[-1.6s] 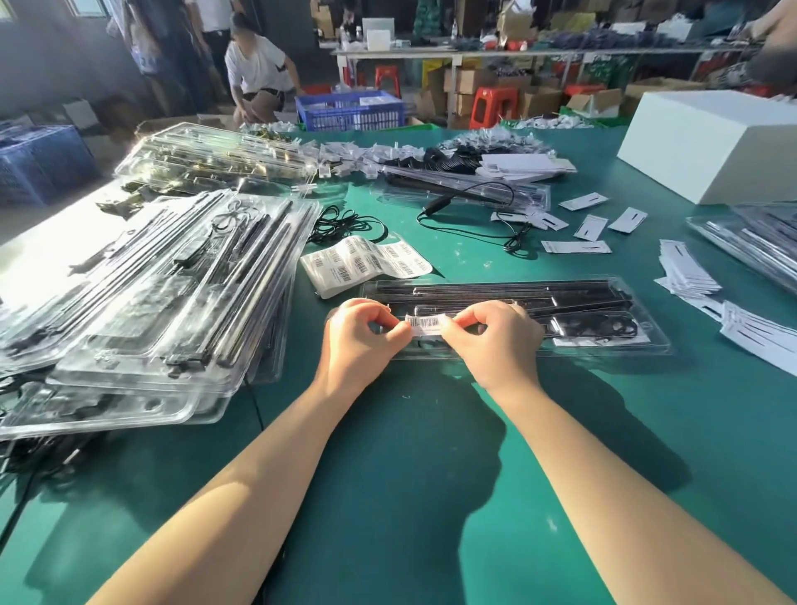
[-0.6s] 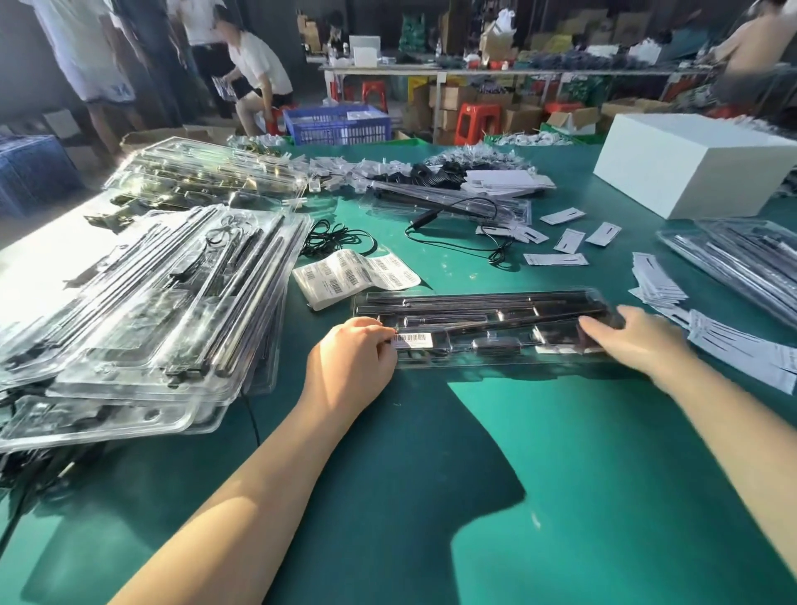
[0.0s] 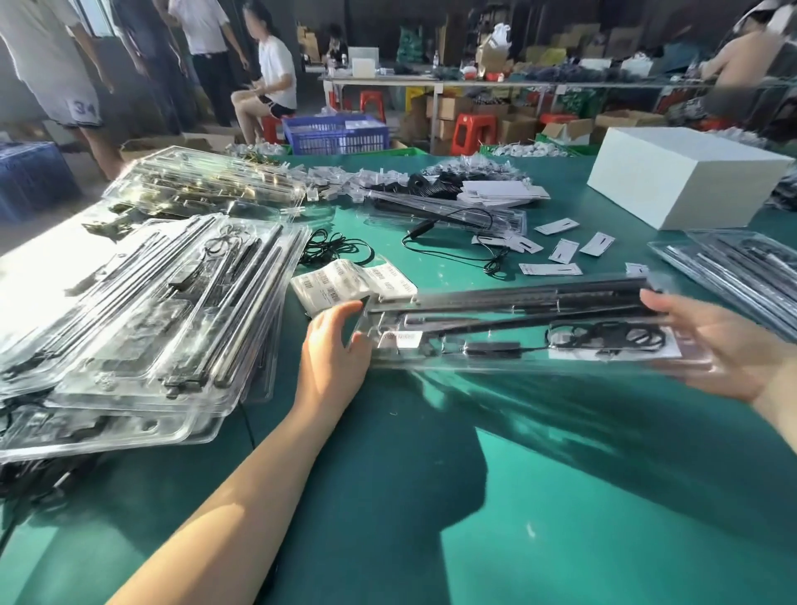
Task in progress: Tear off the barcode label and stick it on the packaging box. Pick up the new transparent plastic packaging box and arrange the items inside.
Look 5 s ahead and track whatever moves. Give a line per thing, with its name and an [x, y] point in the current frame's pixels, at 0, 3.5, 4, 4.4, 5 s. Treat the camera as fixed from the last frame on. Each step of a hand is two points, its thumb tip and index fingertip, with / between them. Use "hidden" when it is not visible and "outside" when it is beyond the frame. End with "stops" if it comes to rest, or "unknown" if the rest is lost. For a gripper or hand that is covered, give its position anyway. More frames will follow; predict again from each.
clear plastic package with black rods: [529, 327] [756, 265] stops
clear plastic package with black rods: [193, 312] [230, 260] [315, 111] [479, 265] [471, 337]
black USB cable: hidden [85, 358] [189, 215] [376, 373] [352, 427]
left hand: [358, 335]/[362, 306] [335, 323]/[338, 305] [335, 324]/[335, 305] [328, 305]/[338, 290] [397, 314]/[390, 306]
right hand: [639, 301]/[608, 305] [279, 238]/[273, 250] [343, 123]/[336, 116] [505, 256]/[497, 271] [502, 325]/[490, 319]

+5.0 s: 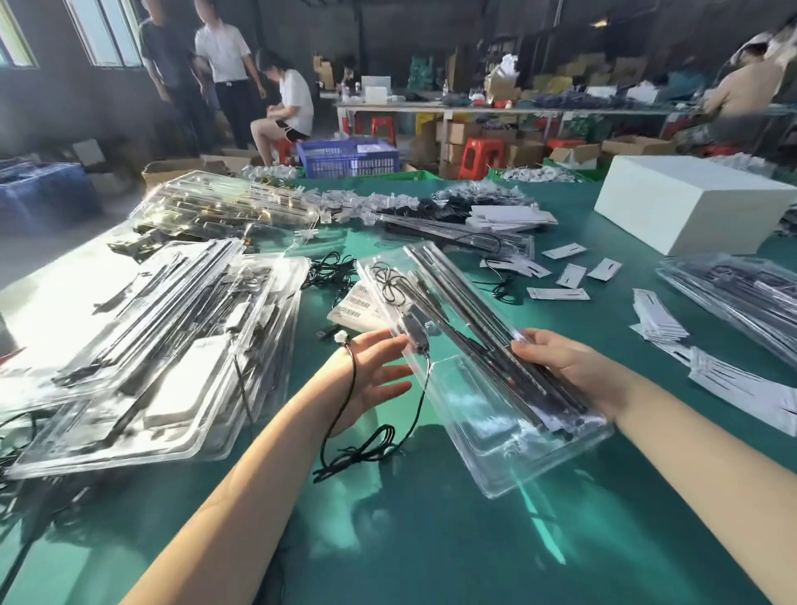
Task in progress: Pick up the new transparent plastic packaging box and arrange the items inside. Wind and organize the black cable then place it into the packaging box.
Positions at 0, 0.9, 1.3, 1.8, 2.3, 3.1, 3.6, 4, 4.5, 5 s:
clear plastic package with black rods: [479, 362] [428, 339] [458, 288] [427, 336] [414, 366] [419, 360] stops
black USB cable: [361, 449] [366, 458] [448, 331] [491, 381] [542, 348] [553, 359] [500, 354] [498, 356] [511, 350] [527, 350]
left hand: [407, 339]/[400, 329] [401, 329]/[398, 332] [421, 346]/[428, 341] [412, 386]/[417, 373] [383, 375]/[357, 359] [551, 367]/[541, 378] [517, 332]/[528, 344] [511, 333]/[524, 341] [514, 346]/[523, 345] [524, 364]/[500, 302]
right hand: [509, 351]/[498, 344] [480, 401]/[436, 362] [509, 328]/[531, 294] [414, 423]/[382, 379] [579, 323]/[575, 311] [580, 358]/[560, 327] [507, 376]/[501, 370] [513, 368]/[512, 370] [544, 360]/[542, 347] [544, 359]/[525, 317]

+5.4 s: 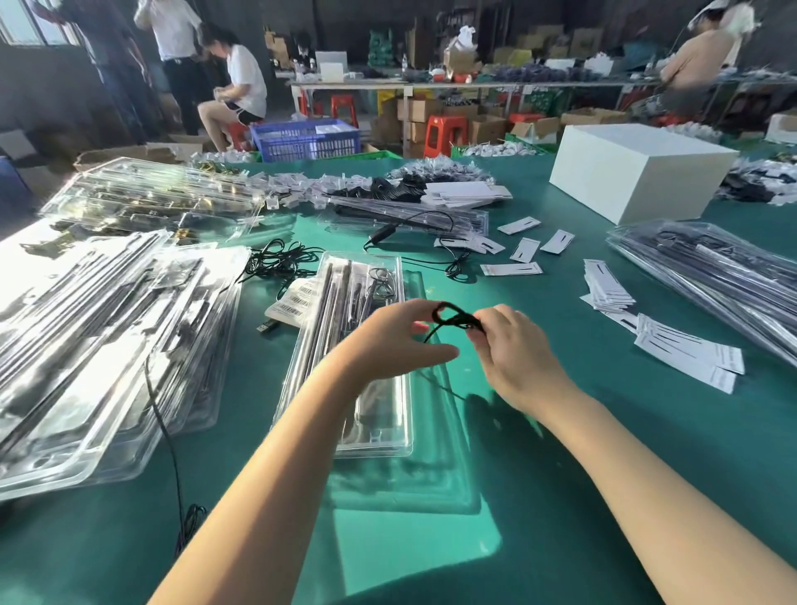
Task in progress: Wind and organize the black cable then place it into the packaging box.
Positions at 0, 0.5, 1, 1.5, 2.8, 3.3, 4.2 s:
clear plastic package with black rods: [349, 349] [349, 349] [349, 349] [349, 349] [371, 330] [375, 333] [377, 336]
black USB cable: [456, 319] [412, 307] [422, 313] [416, 333] [456, 333] [435, 341] [383, 389]
left hand: [454, 349]/[447, 307] [425, 328]/[429, 304] [414, 315]/[433, 320] [420, 367]/[400, 344] [406, 436]/[382, 418] [372, 367]/[362, 374] [367, 370]/[357, 385]
right hand: [470, 327]/[477, 330] [414, 327]/[411, 317] [407, 337]/[410, 339] [402, 342]/[405, 347] [447, 327]/[457, 337] [430, 348]/[434, 332] [397, 383]/[375, 365]

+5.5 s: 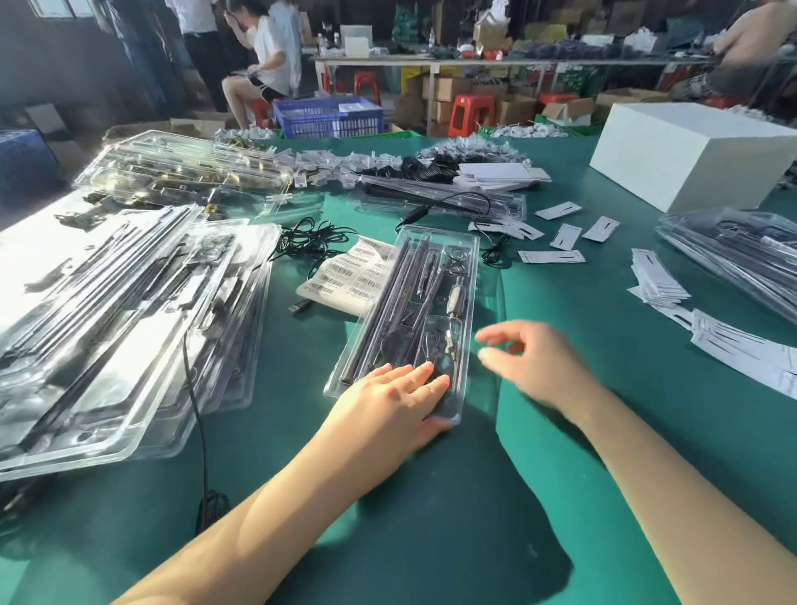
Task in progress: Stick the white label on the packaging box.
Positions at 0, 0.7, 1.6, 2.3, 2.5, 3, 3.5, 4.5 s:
clear plastic package with black rods: [411, 318] [412, 310] [406, 307] [407, 307] [415, 312] [417, 313] [420, 308] [340, 281]
black USB cable: [436, 347] [436, 347] [436, 347] hidden hidden hidden hidden [411, 306]
white printed label card: hidden [747, 344] [472, 371] [438, 331] [442, 338] [446, 341] [455, 341] [403, 307]
left hand: [436, 441]/[429, 398] [458, 407]/[448, 355] [430, 380]/[418, 377] [448, 387]/[430, 363] [457, 413]/[447, 361] [472, 394]/[453, 376] [407, 334]/[378, 314] [369, 318]/[356, 313]
right hand: [478, 350]/[473, 340] [751, 368]/[771, 363] [458, 372]/[455, 369] [445, 340]/[436, 324] [448, 343]/[453, 337] [456, 331]/[467, 357] [469, 326]/[453, 354] [434, 357]/[442, 349]

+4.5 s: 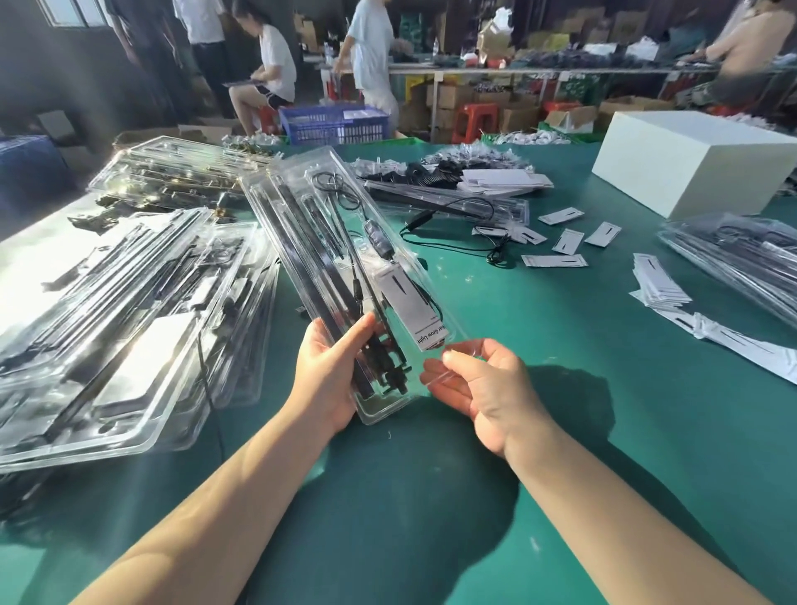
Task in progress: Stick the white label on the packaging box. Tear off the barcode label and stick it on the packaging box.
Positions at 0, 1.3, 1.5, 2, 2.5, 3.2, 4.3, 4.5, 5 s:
clear plastic package with black rods: [349, 281] [459, 356] [478, 355] stops
black USB cable: [417, 306] hidden hidden [571, 363] stops
white printed label card: [410, 307] [537, 363] [533, 364] hidden hidden hidden hidden hidden hidden
sheet of barcode labels: [349, 277] [349, 277] [349, 277] [338, 253] [418, 311] [456, 325] [454, 349] [458, 345] [419, 308]
left hand: [376, 317]/[363, 312] [445, 386]/[438, 333] [440, 379]/[432, 325] [430, 354]/[435, 336] [384, 315]/[377, 305] [405, 338]/[408, 327] [418, 354]/[425, 347] [417, 353]/[421, 338] [402, 350]/[372, 289]
right hand: [439, 356]/[448, 348] [559, 381]/[537, 363] [480, 293]/[473, 294] [385, 250]/[392, 257] [466, 279]/[445, 293] [406, 350]/[410, 333] [413, 370]/[418, 342] [416, 368]/[419, 338] [453, 322]/[504, 296]

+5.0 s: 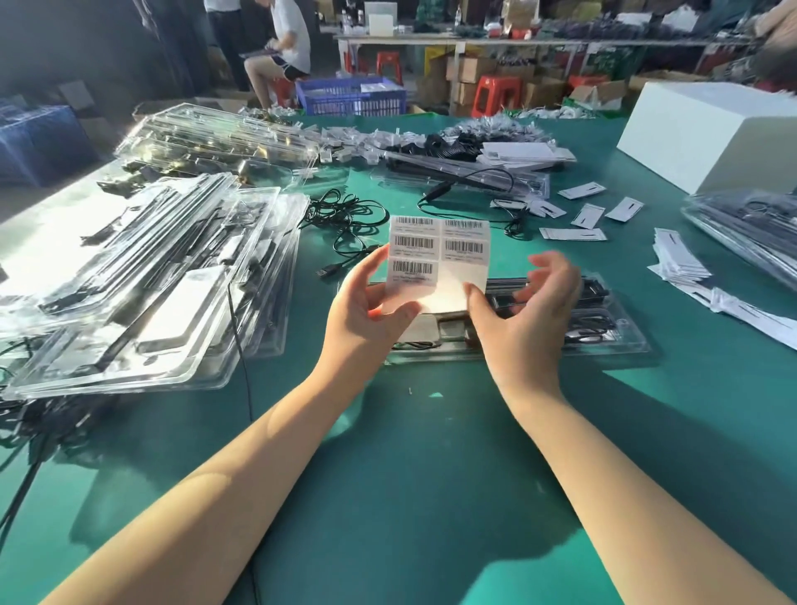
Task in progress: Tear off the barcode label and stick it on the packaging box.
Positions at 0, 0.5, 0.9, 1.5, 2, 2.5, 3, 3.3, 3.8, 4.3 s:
sheet of barcode labels: [437, 262] [414, 273] [413, 274] [414, 260] [369, 252] stops
small barcode label: [412, 268] [426, 288] [431, 293] [515, 263] [453, 280] [427, 286] [402, 317] [400, 326] [398, 333] [423, 331]
left hand: [418, 309]/[391, 249] [430, 303]/[437, 300] [427, 318]/[436, 302] [394, 286]/[382, 274] [423, 282]/[423, 314] [409, 289]/[411, 303] [383, 309]/[367, 326] [383, 318]/[369, 332] [385, 331]/[365, 337] [413, 349]/[420, 329]
right hand: [469, 283]/[520, 257] [439, 298]/[446, 284] [442, 300]/[449, 282] [539, 253]/[528, 254] [475, 278]/[471, 273] [451, 283]/[454, 268] [412, 302]/[418, 319] [404, 312]/[412, 320] [403, 319]/[418, 305] [543, 312]/[600, 299]

